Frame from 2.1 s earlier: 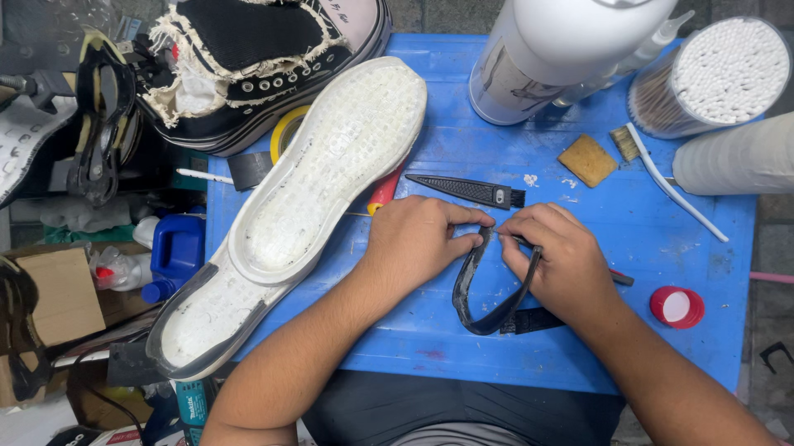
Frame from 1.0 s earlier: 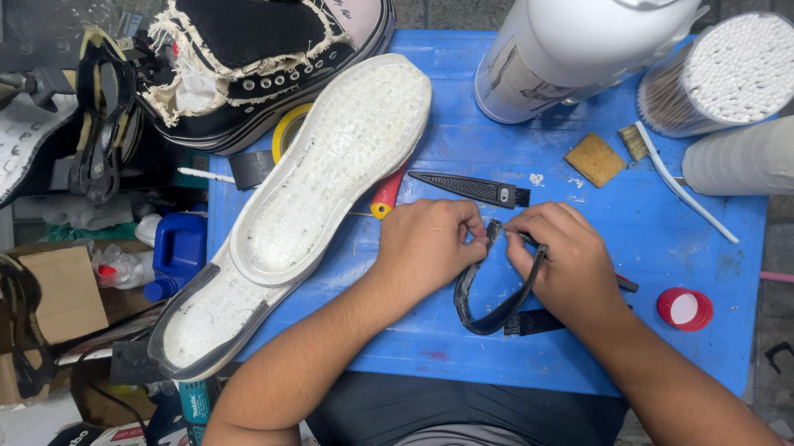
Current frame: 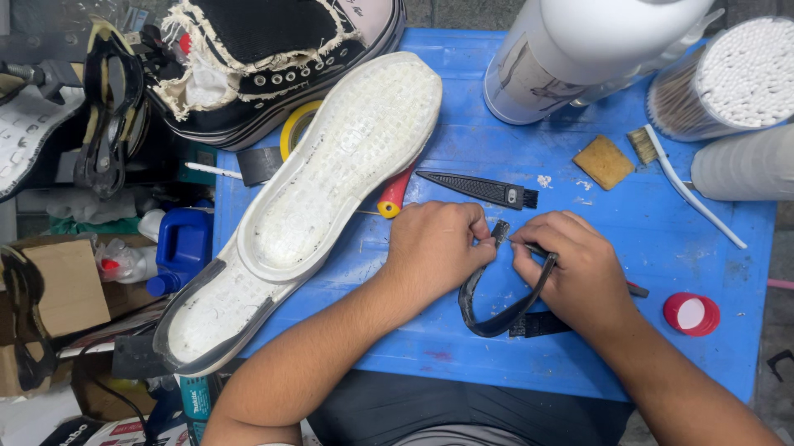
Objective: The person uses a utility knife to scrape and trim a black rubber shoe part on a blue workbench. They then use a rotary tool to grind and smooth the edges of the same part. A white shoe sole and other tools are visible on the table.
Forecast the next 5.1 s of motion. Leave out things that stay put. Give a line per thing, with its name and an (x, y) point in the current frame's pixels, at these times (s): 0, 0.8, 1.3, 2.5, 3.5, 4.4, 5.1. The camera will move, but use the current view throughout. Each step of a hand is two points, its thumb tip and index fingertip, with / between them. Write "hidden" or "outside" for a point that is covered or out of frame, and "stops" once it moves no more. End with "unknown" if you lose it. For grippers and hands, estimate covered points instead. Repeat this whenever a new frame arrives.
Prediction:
curved black rubber heel strip: (484, 328) (475, 327) (475, 329) (509, 293) (502, 313) (504, 308) (502, 306)
slim grey utility knife: (576, 265) (564, 265) (564, 266) (532, 244) (551, 259) stops
left hand: (491, 247)/(478, 240) (487, 247)/(478, 239) (483, 243)/(474, 236) (501, 213)/(476, 217) (516, 215)/(509, 222) (517, 210)/(509, 220) (516, 208)/(508, 218)
right hand: (515, 248)/(518, 240) (505, 260)/(508, 250) (504, 266)/(505, 254) (512, 252)/(517, 237) (515, 260)/(507, 244) (509, 257)/(508, 241) (509, 257)/(506, 246)

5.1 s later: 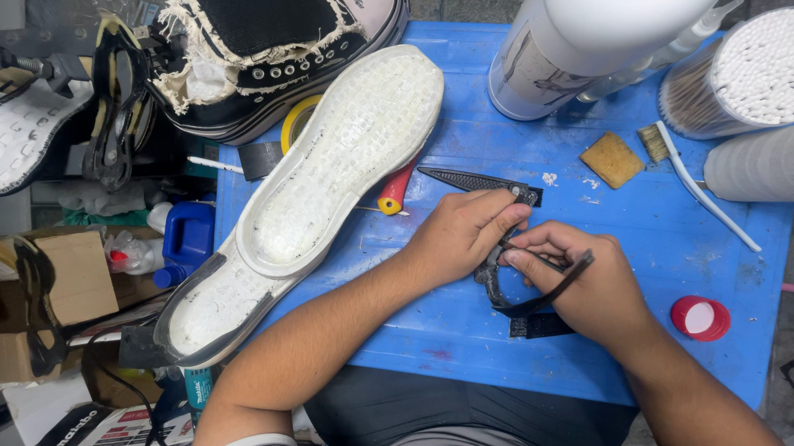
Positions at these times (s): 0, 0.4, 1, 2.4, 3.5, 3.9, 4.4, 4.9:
curved black rubber heel strip: (506, 308) (505, 304) (497, 294) (494, 297) (500, 300) (495, 301) (499, 303) (446, 292)
slim grey utility knife: (552, 261) (558, 257) (558, 253) (573, 237) (576, 242) (575, 236) (575, 243) (588, 246)
left hand: (524, 210)/(515, 220) (521, 208)/(510, 214) (516, 201)/(500, 208) (520, 205)/(499, 207) (520, 205)/(502, 207) (518, 203)/(501, 208) (518, 204)/(503, 208) (508, 200)/(515, 202)
right hand: (515, 260)/(513, 249) (520, 262)/(525, 237) (513, 259)/(513, 242) (514, 238)/(517, 229) (518, 239)/(521, 228) (519, 233)/(525, 221) (518, 238)/(522, 227) (539, 226)/(547, 216)

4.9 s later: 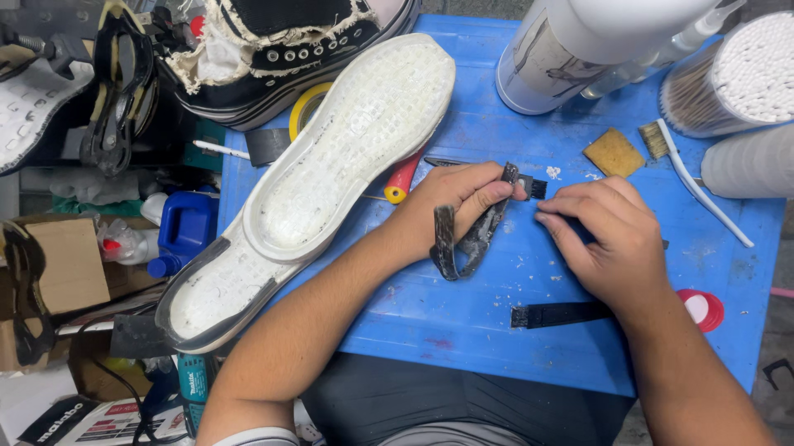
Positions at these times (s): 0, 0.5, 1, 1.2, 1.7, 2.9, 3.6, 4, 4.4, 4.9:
curved black rubber heel strip: (454, 273) (511, 273) (607, 390) (607, 390) (607, 390) (607, 390) (607, 390) (465, 388) (482, 387) (460, 352)
slim grey utility knife: (589, 230) (610, 240) (605, 263) stops
teal and black rotary tool: (192, 378) (192, 378) (192, 378) (247, 305) (291, 246) outside outside outside outside outside
left hand: (510, 190)/(516, 193) (506, 223)/(513, 191) (421, 249)/(402, 249) (363, 275)/(357, 272) (308, 254)/(276, 225) (533, 420)/(534, 343) (534, 379)/(521, 363) (409, 272)/(409, 251) (452, 251)/(439, 245) (475, 215)/(473, 206)
right hand: (539, 217)/(547, 206) (580, 225)/(584, 213) (634, 428)/(631, 417) (585, 425)/(581, 404) (534, 429)/(531, 398) (638, 293)/(643, 253) (661, 255)/(645, 228) (597, 302)/(596, 240) (559, 326)/(563, 255) (650, 328)/(695, 247)

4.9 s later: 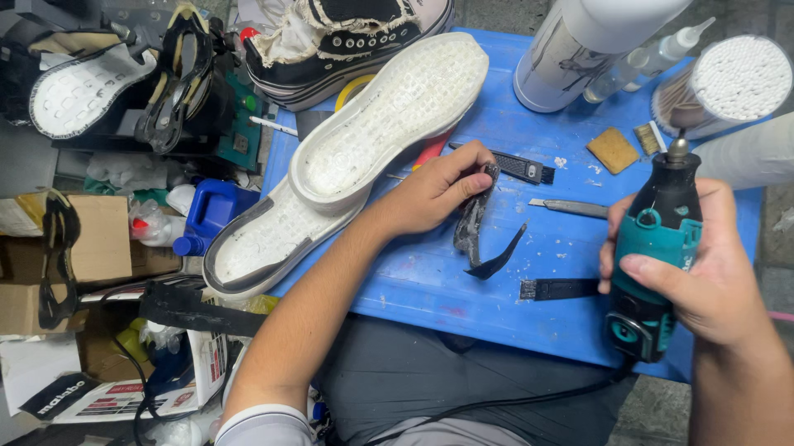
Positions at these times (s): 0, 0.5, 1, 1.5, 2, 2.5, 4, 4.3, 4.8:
curved black rubber heel strip: (476, 268) (467, 261) (450, 265) (455, 267) (457, 268) (458, 267) (451, 266) (452, 268) (456, 253)
teal and black rotary tool: (658, 248) (584, 272) (546, 258) (545, 260) (540, 266) (549, 260) (546, 260) (540, 265) (544, 258)
left hand: (487, 181)/(484, 179) (492, 185)/(491, 186) (499, 199)/(499, 203) (497, 194)/(501, 200) (495, 191)/(500, 198) (495, 190)/(498, 198) (492, 190)/(496, 196) (491, 188)/(495, 197) (482, 183)/(488, 187)
right hand: (633, 264)/(664, 198) (559, 306)/(568, 244) (530, 293)/(530, 225) (533, 295)/(523, 227) (530, 296)/(519, 229) (538, 292)/(528, 222) (538, 293)/(526, 226) stops

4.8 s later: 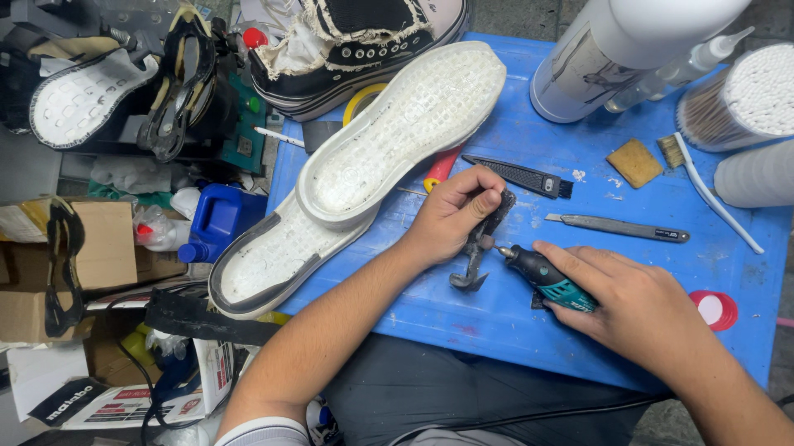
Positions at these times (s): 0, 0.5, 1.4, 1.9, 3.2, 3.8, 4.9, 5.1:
curved black rubber heel strip: (469, 279) (476, 257) (495, 246) (462, 244) (480, 265) (471, 257) (470, 250) (470, 261)
teal and black rotary tool: (563, 287) (585, 290) (647, 284) (599, 281) (599, 279) (588, 276) (582, 279) (578, 279)
left hand: (495, 197)/(500, 200) (489, 228)/(500, 183) (496, 219)/(516, 182) (479, 269)/(446, 237) (479, 277)/(489, 233) (486, 221)/(503, 192) (515, 200)/(530, 178) (510, 203)/(522, 178)
right hand: (549, 310)/(535, 241) (566, 314)/(556, 242) (618, 304)/(640, 234) (578, 303)/(586, 234) (579, 302)/(584, 232) (571, 302)/(569, 233) (568, 305)/(561, 235) (564, 304)/(554, 234)

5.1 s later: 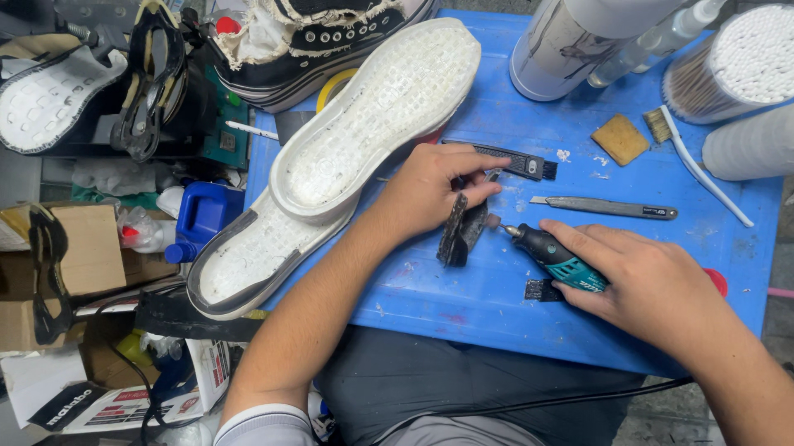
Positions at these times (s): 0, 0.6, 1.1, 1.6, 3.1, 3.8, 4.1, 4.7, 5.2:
curved black rubber heel strip: (457, 251) (463, 265) (462, 266) (460, 268) (463, 265) (455, 251) (453, 246) (462, 234) (471, 251)
left hand: (496, 190)/(507, 163) (498, 192)/(494, 179) (497, 192)/(493, 179) (496, 194)/(495, 178) (494, 185)/(499, 168) (496, 183)/(497, 167) (492, 178)/(495, 148) (494, 192)/(508, 171) (494, 196)/(505, 176)

